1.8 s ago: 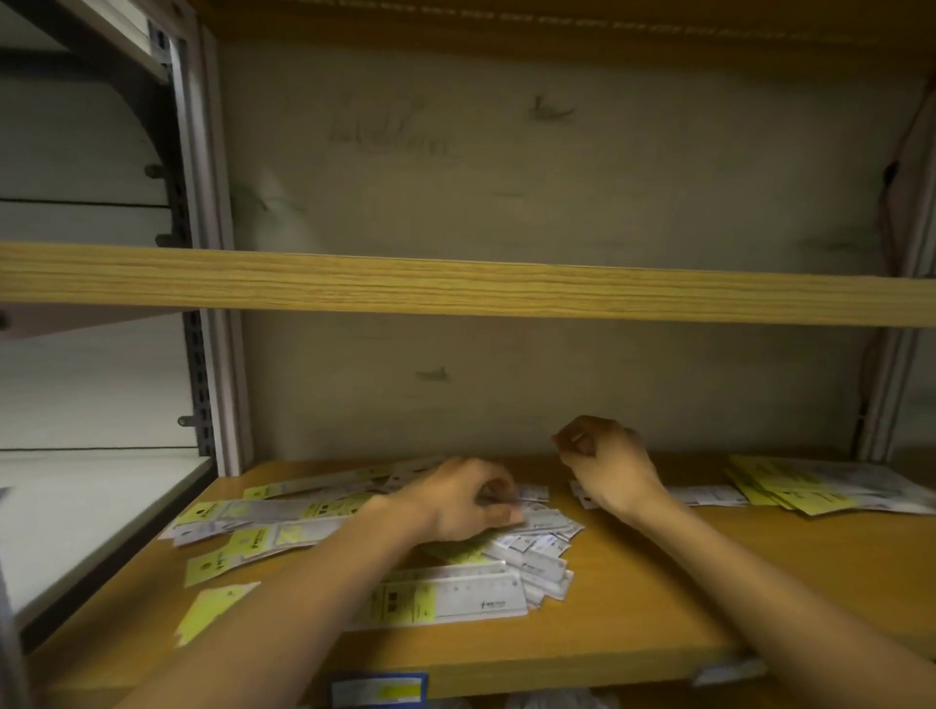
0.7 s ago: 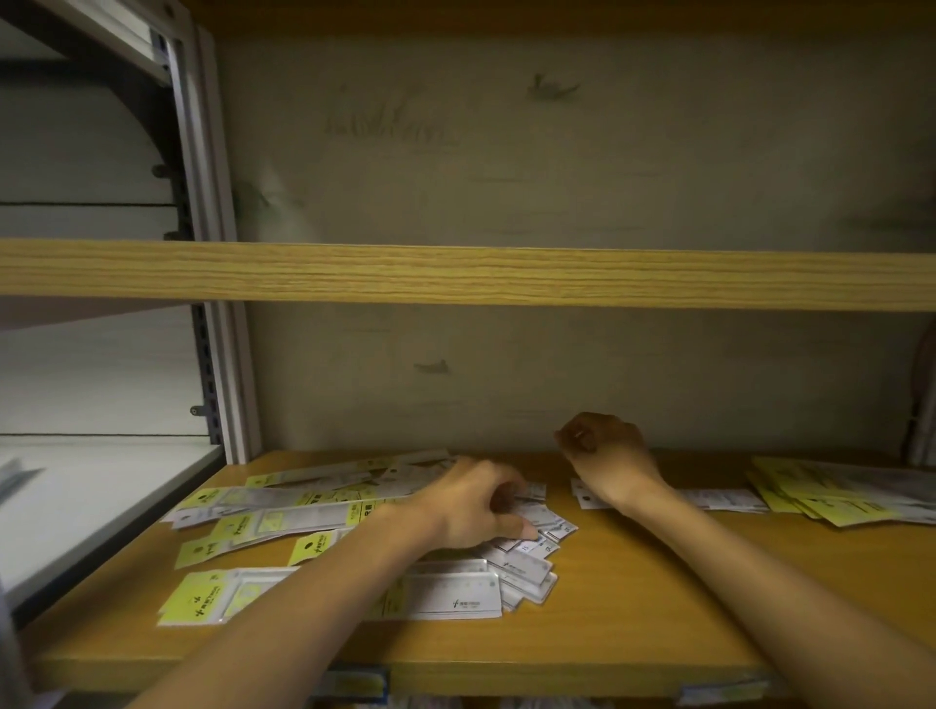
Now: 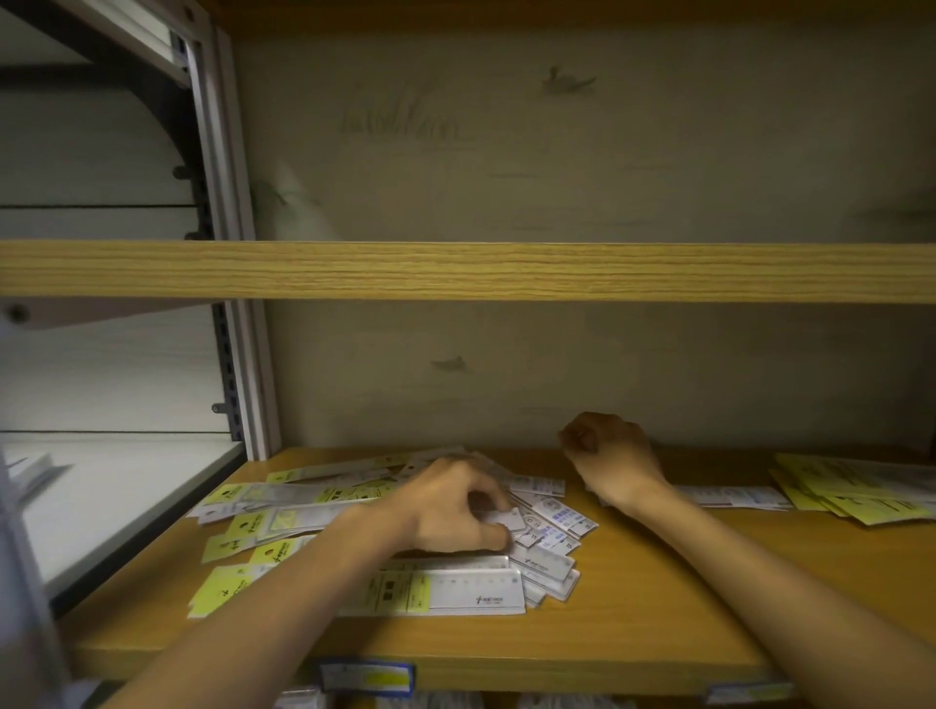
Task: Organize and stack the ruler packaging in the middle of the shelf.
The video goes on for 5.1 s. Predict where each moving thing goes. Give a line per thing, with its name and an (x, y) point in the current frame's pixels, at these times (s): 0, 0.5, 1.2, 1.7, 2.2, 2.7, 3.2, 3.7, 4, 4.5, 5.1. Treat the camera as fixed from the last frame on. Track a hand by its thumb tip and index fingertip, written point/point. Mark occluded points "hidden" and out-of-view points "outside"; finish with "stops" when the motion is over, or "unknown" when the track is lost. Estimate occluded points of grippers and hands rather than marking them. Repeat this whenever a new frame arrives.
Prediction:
short ruler in white and blue packaging: (505, 481) (502, 481) (485, 470) (496, 422) (519, 406) (523, 406) (526, 411) (530, 407) (528, 400) (489, 415) (556, 436)
short ruler in white and blue packaging: (538, 504) (538, 504) (538, 504) (538, 504) (538, 504) (538, 504) (531, 489) (530, 478) (514, 464) (409, 471) (454, 476)
left hand: (517, 529)/(512, 506) (473, 464)/(490, 457) (468, 455)/(477, 453) (470, 419)/(474, 404) (528, 489)/(547, 471) (526, 487)/(546, 494) (540, 496)/(549, 496) (540, 476)/(575, 464) (512, 462)/(534, 453) (405, 480)/(420, 466) (465, 475)/(476, 467)
right hand: (560, 425)/(561, 441) (567, 418)/(570, 435) (562, 412)/(565, 424) (553, 412)/(555, 417) (584, 406)/(584, 412) (585, 406)/(586, 412) (587, 406)/(589, 412) (591, 401)/(592, 405) (595, 399)/(595, 406) (561, 415)/(558, 425) (629, 431)/(635, 429)

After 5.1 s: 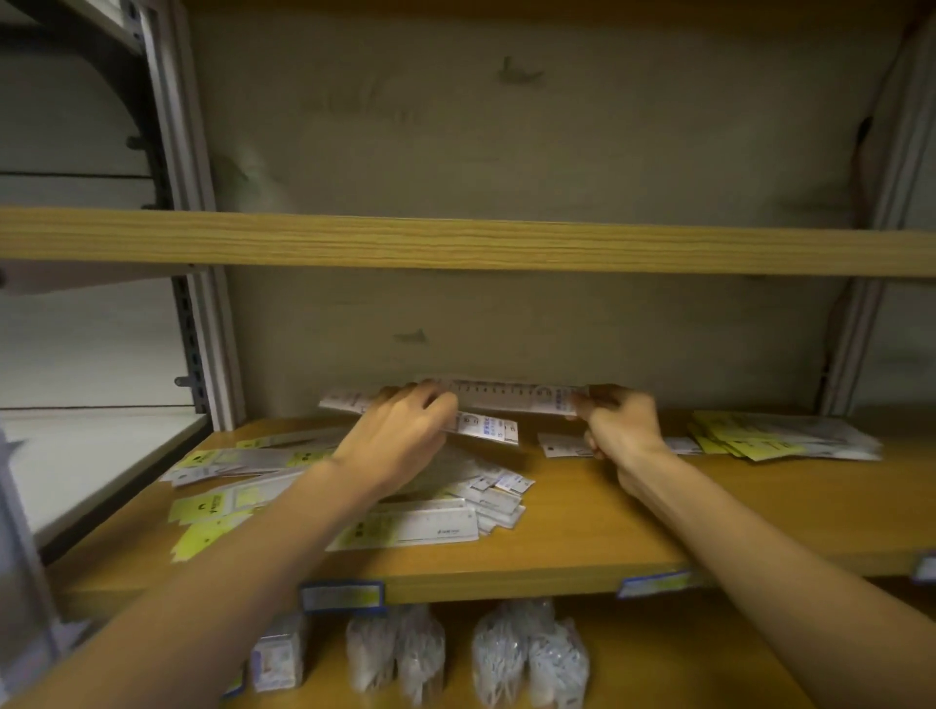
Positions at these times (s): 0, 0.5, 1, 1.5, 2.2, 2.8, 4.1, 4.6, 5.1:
short ruler in white and blue packaging: (509, 396) (652, 402) (628, 419) (621, 430) (654, 441) hidden hidden hidden hidden
short ruler in white and blue packaging: (420, 417) (573, 431) (569, 401) (564, 398) (595, 405) (617, 432) (622, 441) stops
left hand: (429, 430)/(439, 422) (587, 447)/(594, 432) (580, 414)/(590, 400) (583, 406)/(589, 401) (622, 414)/(623, 401) (592, 420)/(585, 406) (437, 440)/(430, 440) (323, 443)/(331, 438) (388, 421)/(395, 417)
right hand: (571, 390)/(577, 389) (707, 394)/(707, 395) (686, 409)/(694, 412) (673, 405)/(679, 406) (676, 393)/(682, 400) (691, 411)/(691, 420) (559, 399)/(557, 410) (470, 401)/(470, 420) (487, 389)/(486, 402)

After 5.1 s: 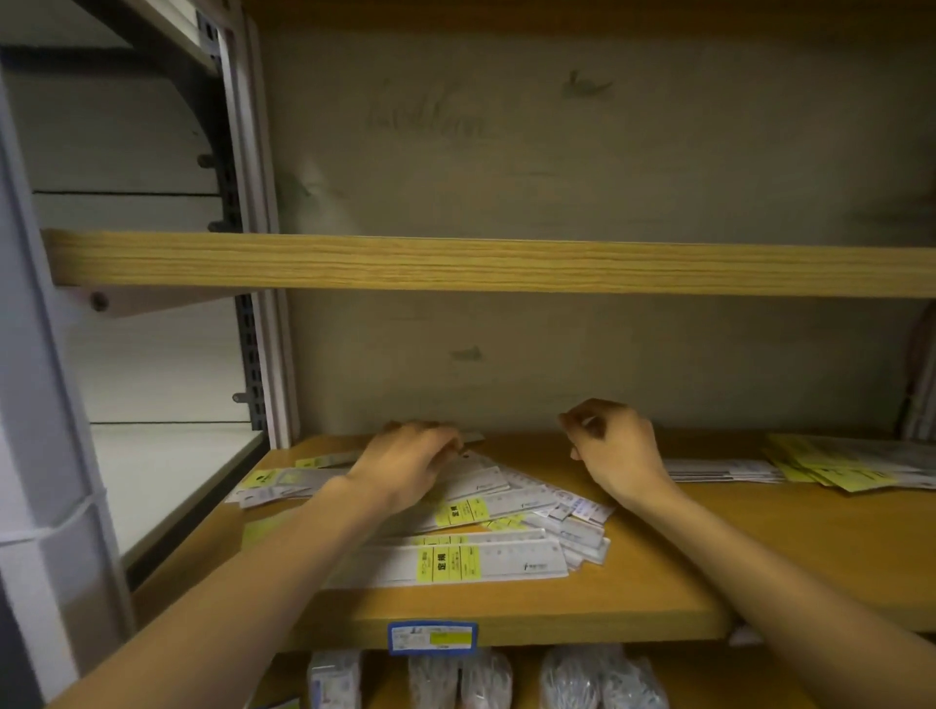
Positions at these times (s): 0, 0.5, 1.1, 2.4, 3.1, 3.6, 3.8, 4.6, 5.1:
short ruler in white and blue packaging: (544, 493) (544, 493) (546, 491) (460, 404) (473, 397) (467, 394) (470, 397) (478, 399) (477, 391)
short ruler in white and blue packaging: hidden hidden hidden hidden hidden hidden hidden (362, 470) (361, 448)
left hand: (455, 443)/(460, 438) (529, 469)/(542, 467) (522, 479)/(539, 476) (451, 394)/(456, 392) (358, 431)/(364, 428) (378, 460)/(380, 467) (383, 461)/(381, 472) (383, 463)/(395, 449) (399, 431)/(402, 424)
right hand: (561, 411)/(560, 425) (565, 406)/(567, 418) (563, 408)/(565, 421) (517, 407)/(521, 396) (541, 393)/(536, 395) (536, 380)/(531, 386) (539, 381)/(534, 387) stops

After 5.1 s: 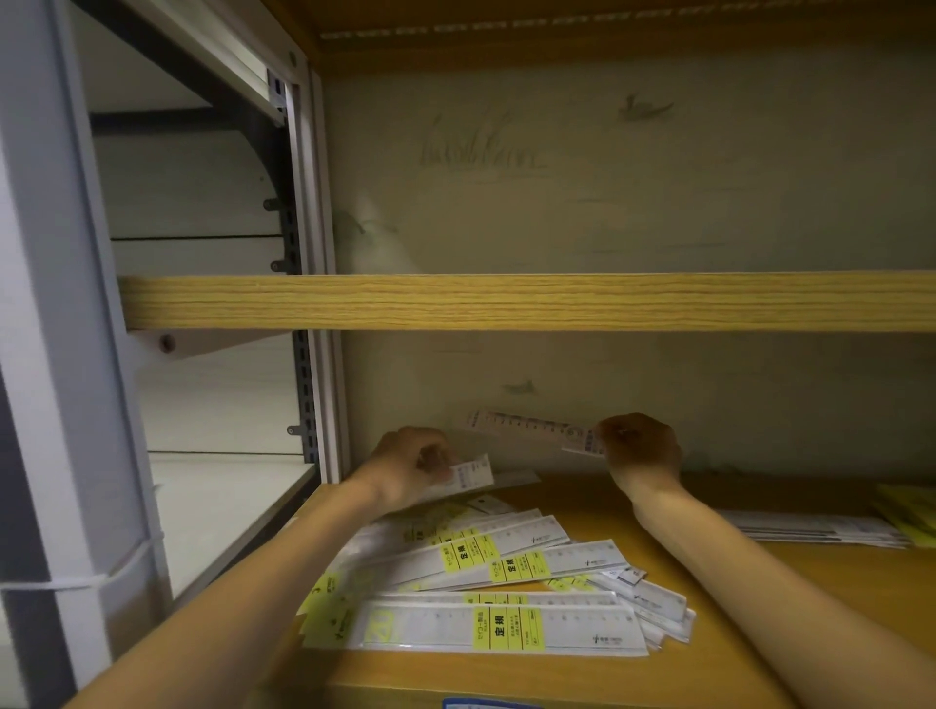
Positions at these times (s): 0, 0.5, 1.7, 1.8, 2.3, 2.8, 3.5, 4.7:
short ruler in white and blue packaging: (531, 430) (534, 443) (785, 481) (803, 483) (802, 492) (765, 503) (837, 529) hidden
short ruler in white and blue packaging: (409, 488) (406, 472) (587, 498) (601, 499) (672, 458) (664, 456) (731, 463) (793, 521)
left hand: (449, 471)/(452, 464) (480, 466)/(480, 443) (708, 510)/(661, 479) (723, 504)/(672, 478) (783, 463)/(732, 442) (762, 469)/(735, 431) (844, 475)/(808, 425) (773, 469)/(754, 450)
right hand: (606, 419)/(598, 426) (605, 432)/(601, 432) (857, 467)/(867, 467) (902, 467)/(917, 469) (879, 467)/(885, 472) (843, 470)/(841, 478) (843, 461)/(833, 461) (903, 484)/(896, 485)

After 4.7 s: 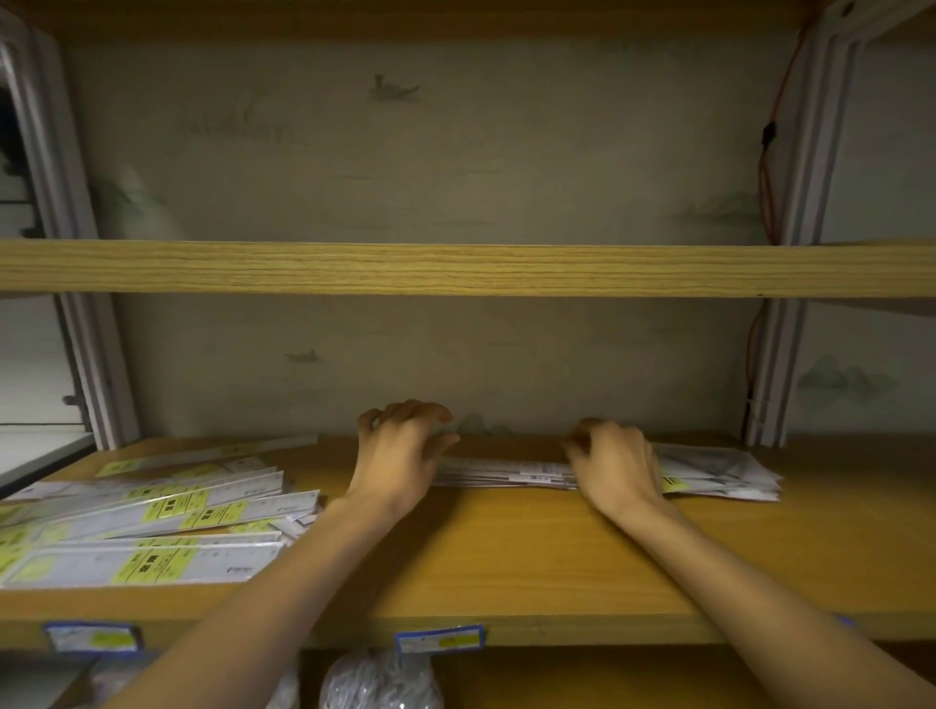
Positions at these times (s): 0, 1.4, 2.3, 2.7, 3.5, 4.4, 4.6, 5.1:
short ruler in white and blue packaging: hidden (78, 491) (78, 491) (78, 491) (78, 491) (93, 498) (79, 500) (67, 448)
left hand: (451, 423)/(449, 408) (312, 440)/(329, 441) (132, 471)/(132, 442) (126, 491)/(127, 448) (140, 493)/(160, 483) (138, 485)/(172, 471) (136, 484)/(150, 480) (126, 438)/(128, 432)
right hand: (566, 434)/(571, 436) (417, 452)/(405, 454) (299, 441)/(285, 446) (263, 439)/(254, 438) (251, 437)/(246, 434) (249, 428)/(243, 427) (248, 429)/(242, 428) (216, 430)/(217, 426)

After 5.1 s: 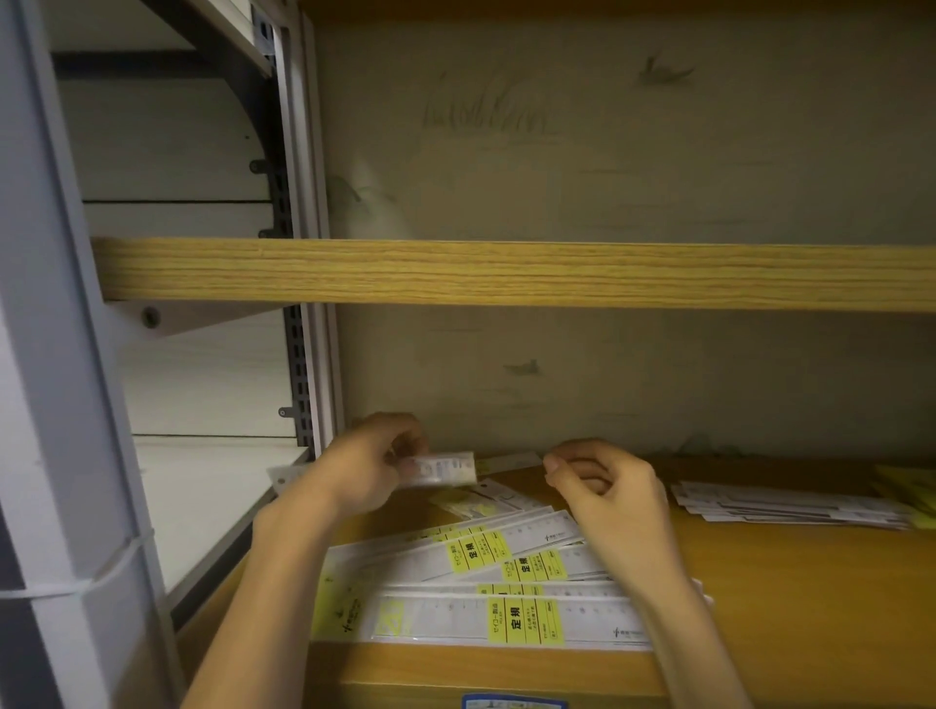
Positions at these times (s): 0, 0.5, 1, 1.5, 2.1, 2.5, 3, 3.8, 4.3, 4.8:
short ruler in white and blue packaging: (373, 474) (464, 458) (570, 424) (599, 416) (606, 423) (639, 403) (681, 434) (750, 452) outside (904, 471)
short ruler in white and blue packaging: hidden hidden hidden (565, 527) (567, 509) (560, 474) (597, 518) (682, 541) (859, 549) (829, 546)
left hand: (410, 461)/(426, 456) (493, 444)/(505, 436) (485, 460)/(496, 460) (517, 489)/(557, 489) (512, 483)/(549, 480) (506, 450)/(536, 445) (632, 530)/(590, 471) (746, 565)/(674, 493) (909, 557)/(866, 501) (867, 546)/(829, 502)
right hand: (547, 459)/(548, 453) (524, 449)/(526, 442) (631, 428)/(637, 433) (662, 418)/(666, 412) (658, 426)/(669, 428) (687, 419)/(695, 423) (732, 453)/(740, 454) (811, 478)/(823, 481) outside outside

